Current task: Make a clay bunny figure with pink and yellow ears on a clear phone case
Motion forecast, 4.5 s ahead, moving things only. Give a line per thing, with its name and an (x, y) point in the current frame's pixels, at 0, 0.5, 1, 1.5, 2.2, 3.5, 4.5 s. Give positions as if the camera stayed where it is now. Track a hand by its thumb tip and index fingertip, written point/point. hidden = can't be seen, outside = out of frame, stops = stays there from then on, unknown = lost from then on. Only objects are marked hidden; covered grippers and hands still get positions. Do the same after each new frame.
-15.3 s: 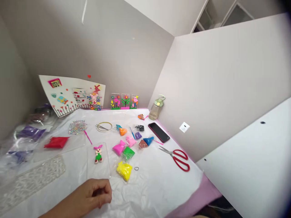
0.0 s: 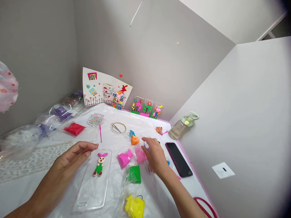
bag of orange clay: (135, 140) (141, 134) (133, 162) (129, 174) (127, 166) (121, 175) (120, 178)
left hand: (91, 149)/(93, 148) (91, 149)/(94, 150) (114, 167)/(114, 162) (115, 169)/(114, 172) (106, 162)/(108, 177) (112, 178)/(117, 169) (111, 178)/(115, 179)
right hand: (145, 146)/(141, 140) (138, 139)/(140, 127) (129, 172)/(133, 154) (123, 182)/(127, 166) (124, 175)/(127, 158) (116, 180)/(122, 171) (114, 179)/(122, 174)

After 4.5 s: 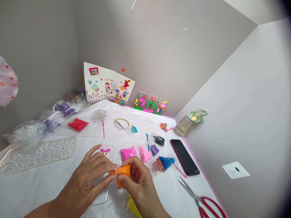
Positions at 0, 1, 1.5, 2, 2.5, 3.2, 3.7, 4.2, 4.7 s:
left hand: (113, 174)/(117, 175) (113, 171)/(117, 172) (112, 173)/(116, 172) (111, 168)/(118, 167) (112, 167)/(115, 168) (112, 170)/(115, 172) (111, 170)/(113, 171) (111, 166)/(107, 173) (112, 166)/(108, 175)
right hand: (115, 175)/(124, 171) (119, 173)/(124, 166) (118, 175)/(123, 168) (118, 173)/(124, 167) (119, 171)/(125, 164) (119, 171)/(125, 165) (117, 172)/(124, 167) (116, 177)/(124, 169) (117, 173)/(124, 171)

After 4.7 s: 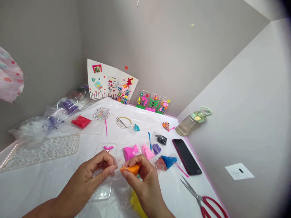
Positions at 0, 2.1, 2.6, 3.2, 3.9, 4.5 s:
bag of orange clay: (130, 170) (143, 155) (143, 155) hidden hidden hidden
clear phone case with red-dressed bunny and colorful flowers: (124, 94) (123, 92) (113, 93) (98, 151) (107, 166) (107, 166)
right hand: (122, 171)/(128, 169) (128, 93)/(128, 92) (123, 93)/(125, 98) (128, 137)/(128, 137) (120, 151)/(117, 145) (132, 135)/(125, 138)

